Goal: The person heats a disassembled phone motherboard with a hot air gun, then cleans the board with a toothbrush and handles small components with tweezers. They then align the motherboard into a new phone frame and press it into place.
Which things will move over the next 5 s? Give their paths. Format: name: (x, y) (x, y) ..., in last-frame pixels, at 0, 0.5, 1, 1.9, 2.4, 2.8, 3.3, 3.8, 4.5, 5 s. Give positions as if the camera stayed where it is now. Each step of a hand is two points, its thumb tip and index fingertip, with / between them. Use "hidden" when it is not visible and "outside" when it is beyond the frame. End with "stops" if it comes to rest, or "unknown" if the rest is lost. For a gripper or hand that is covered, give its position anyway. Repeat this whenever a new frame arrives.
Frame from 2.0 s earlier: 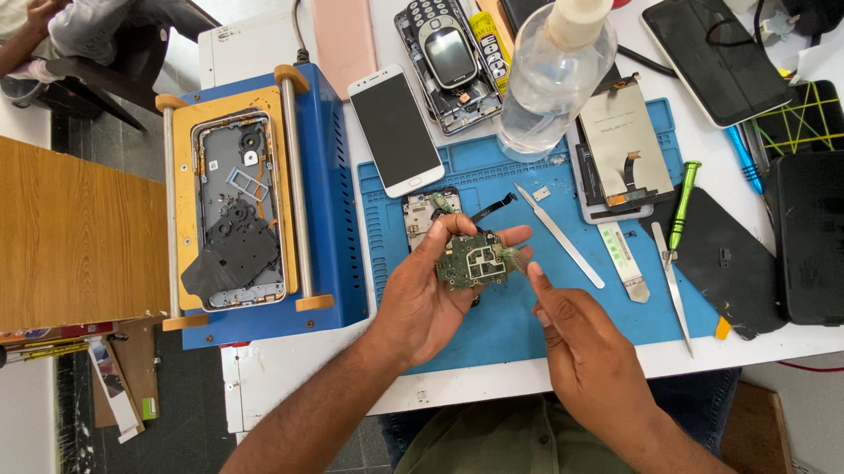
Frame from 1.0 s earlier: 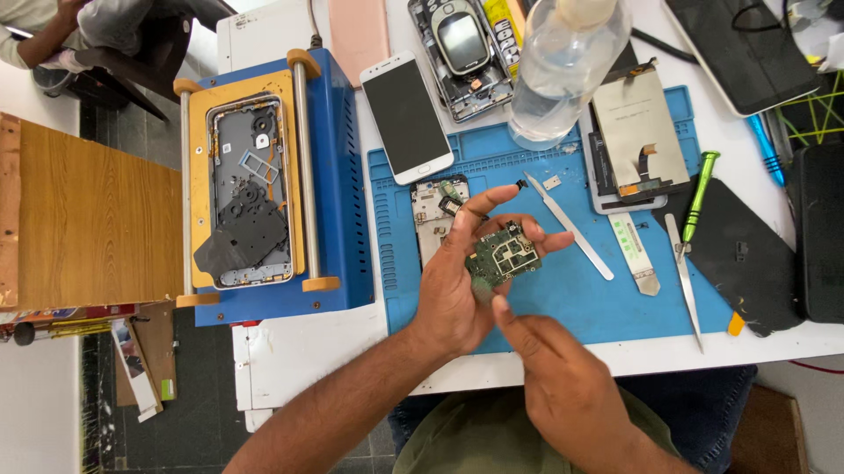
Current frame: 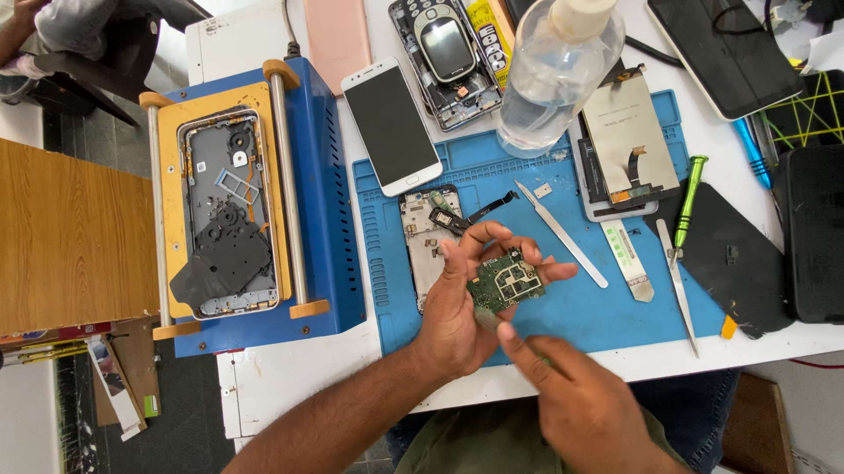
green toothbrush: (514, 342) (609, 329) (534, 335) (534, 352) (552, 342) (529, 341) (531, 330) (531, 347) (521, 341) (648, 331)
left hand: (439, 237)/(508, 237) (433, 234)/(520, 232) (471, 236)/(527, 251) (448, 244)/(512, 262) (453, 245)/(518, 263) (450, 239)/(521, 260) (448, 246)/(544, 239) (445, 234)/(523, 242) (445, 247)/(551, 246) (439, 228)/(528, 235)
right hand: (555, 361)/(521, 311) (601, 361)/(590, 317) (563, 367)/(528, 320) (566, 375)/(541, 329) (558, 375)/(535, 335) (556, 359)/(536, 318) (556, 354)/(535, 307) (562, 360)/(545, 318) (551, 372)/(521, 324) (637, 341)/(639, 295)

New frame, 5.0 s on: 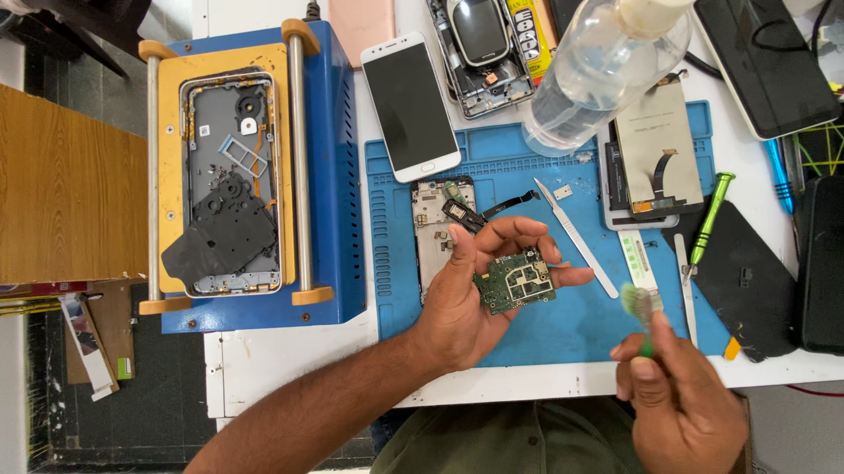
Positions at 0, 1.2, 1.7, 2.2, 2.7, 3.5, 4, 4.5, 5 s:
green toothbrush: (648, 348) (663, 267) (656, 272) (646, 270) (571, 341) (539, 351) (550, 343) (588, 320) (645, 327)
left hand: (449, 224)/(541, 241) (445, 220)/(560, 230) (446, 220)/(563, 232) (447, 221)/(565, 234) (455, 234)/(546, 230) (458, 240)/(546, 235) (457, 236)/(543, 237) (456, 234)/(539, 233) (451, 232)/(559, 237)
right hand: (635, 356)/(642, 311) (652, 279)/(661, 241) (645, 282)/(651, 242) (645, 289)/(646, 249) (564, 372)/(551, 331) (555, 375)/(537, 332) (554, 373)/(538, 335) (577, 349)/(565, 312) (628, 325)/(625, 292)

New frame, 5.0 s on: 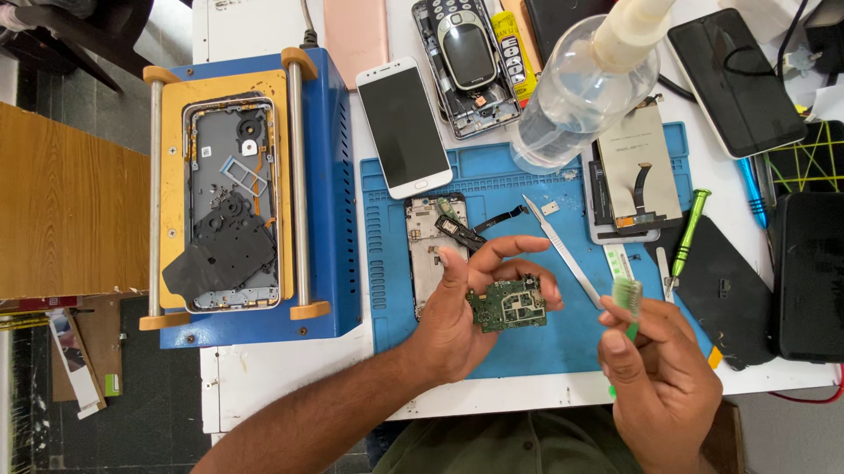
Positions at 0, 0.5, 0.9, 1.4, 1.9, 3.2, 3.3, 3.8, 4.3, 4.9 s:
green phone motherboard: (508, 304) (517, 334) (515, 344) (550, 334) (546, 308) (532, 288) (534, 286) (532, 283) (512, 268) (510, 294)
green toothbrush: (628, 336) (585, 318) (584, 335) (614, 316) (634, 327) (585, 313) (575, 322) (547, 388) (601, 326) (584, 321)
left hand: (442, 246)/(545, 250) (457, 253)/(567, 277) (466, 263)/(560, 283) (506, 283)/(559, 280) (518, 310)/(555, 257) (500, 300)/(549, 239) (499, 303)/(550, 237) (497, 301)/(552, 234) (518, 279)/(527, 247) (500, 262)/(538, 231)
right hand: (612, 334)/(608, 301) (563, 325)/(559, 307) (562, 343)/(556, 331) (595, 319)/(584, 318) (624, 334)/(604, 293) (571, 345)/(565, 303) (575, 348)/(569, 307) (565, 377)/(550, 345) (582, 344)/(591, 298) (564, 343)/(559, 295)

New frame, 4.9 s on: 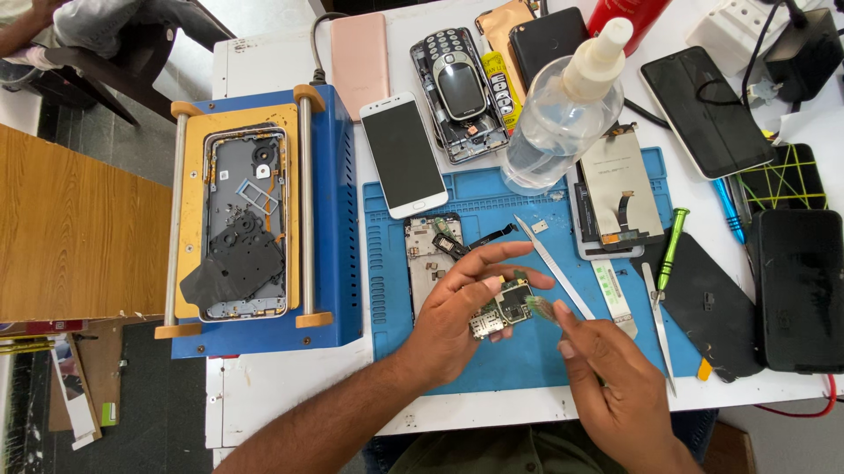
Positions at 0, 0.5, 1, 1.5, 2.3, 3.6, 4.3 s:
green phone motherboard: (501, 308) (488, 299) (483, 303) (483, 298) (495, 310) (410, 249) (528, 374)
green toothbrush: (575, 336) (514, 334) (505, 328) (545, 321) (506, 345) (691, 288) (705, 269)
left hand: (490, 277)/(526, 249) (435, 255)/(513, 247) (423, 252)/(525, 236) (424, 247)/(510, 232) (439, 255)/(531, 244) (416, 268)/(440, 220) (508, 372)/(517, 332)
right hand: (557, 358)/(550, 311) (538, 357)/(508, 307) (536, 353)/(508, 299) (548, 364)/(522, 316) (536, 370)/(504, 318) (687, 328)/(681, 268) (537, 389)/(534, 332)

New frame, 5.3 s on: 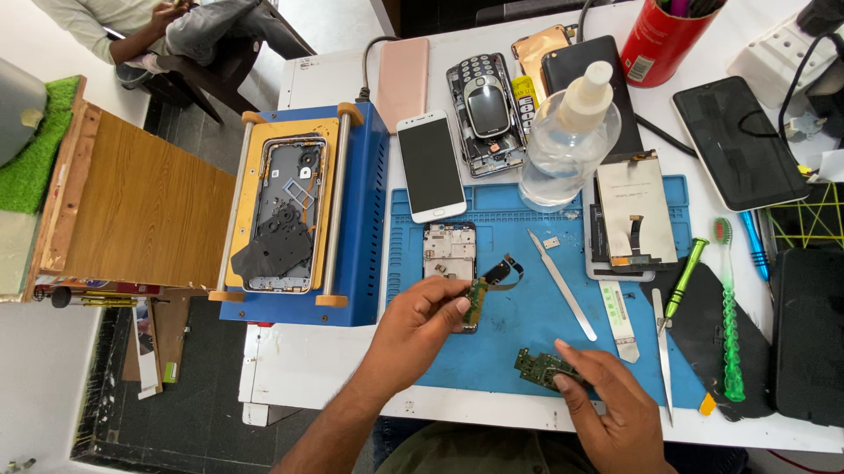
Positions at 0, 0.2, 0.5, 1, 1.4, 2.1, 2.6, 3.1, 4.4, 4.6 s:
green phone motherboard: (546, 370) (570, 383) (567, 389) (564, 400) (585, 402) (576, 388) (584, 379) (585, 371) (540, 289) (534, 307)
narrow circuit board with flex cable: (473, 303) (507, 331) (530, 333) (521, 336) (549, 330) (548, 370) (550, 353) (559, 348) (528, 331) (528, 331)
black speaker module: (497, 273) (515, 293) (529, 297) (522, 298) (513, 314) (434, 290) (397, 295) stops
left hand: (466, 303)/(480, 292) (494, 329)/(508, 322) (515, 338)/(522, 325) (506, 340)/(517, 317) (503, 337)/(513, 313) (420, 318)/(428, 290) (398, 331)/(395, 309) (413, 338)/(406, 318) (518, 272)/(538, 275) (521, 275)/(541, 276)
right hand: (564, 381)/(563, 348) (580, 370)/(567, 356) (547, 366)/(550, 360) (547, 362)/(542, 356) (571, 351)/(563, 348) (581, 369)/(583, 358) (587, 359)/(578, 340) (591, 355)/(585, 338) (553, 289)/(550, 257) (535, 296)/(528, 269)

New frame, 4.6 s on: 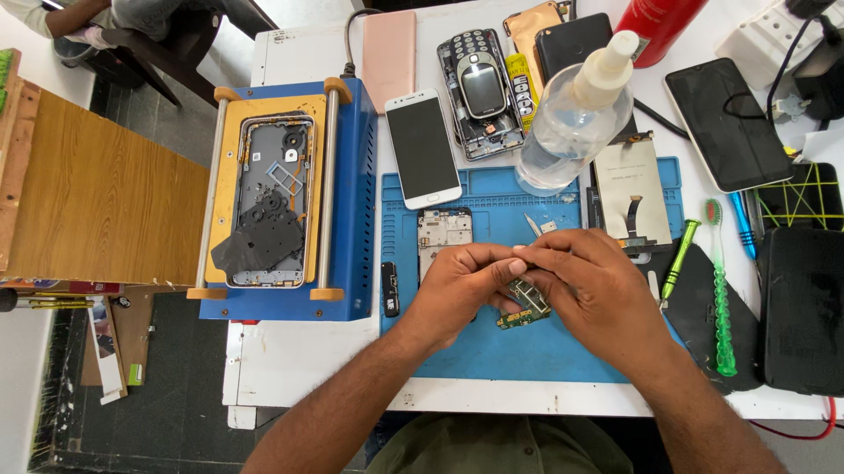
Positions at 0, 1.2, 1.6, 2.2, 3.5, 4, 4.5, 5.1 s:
green phone motherboard: (527, 292) (505, 258) (512, 261) (514, 261) (516, 263) (511, 266) (499, 271) (501, 277)
left hand: (514, 261)/(532, 261) (514, 271)/(520, 234) (517, 275)/(519, 223) (519, 276)/(521, 225) (525, 280)/(521, 240) (520, 281)/(523, 243) (512, 276)/(510, 255) (516, 283)/(514, 262)
right hand: (529, 282)/(523, 255) (550, 262)/(551, 247) (542, 265)/(545, 243) (545, 262)/(546, 242) (544, 259)/(545, 243) (541, 263)/(564, 248) (755, 296)/(817, 272) (766, 334)/outside

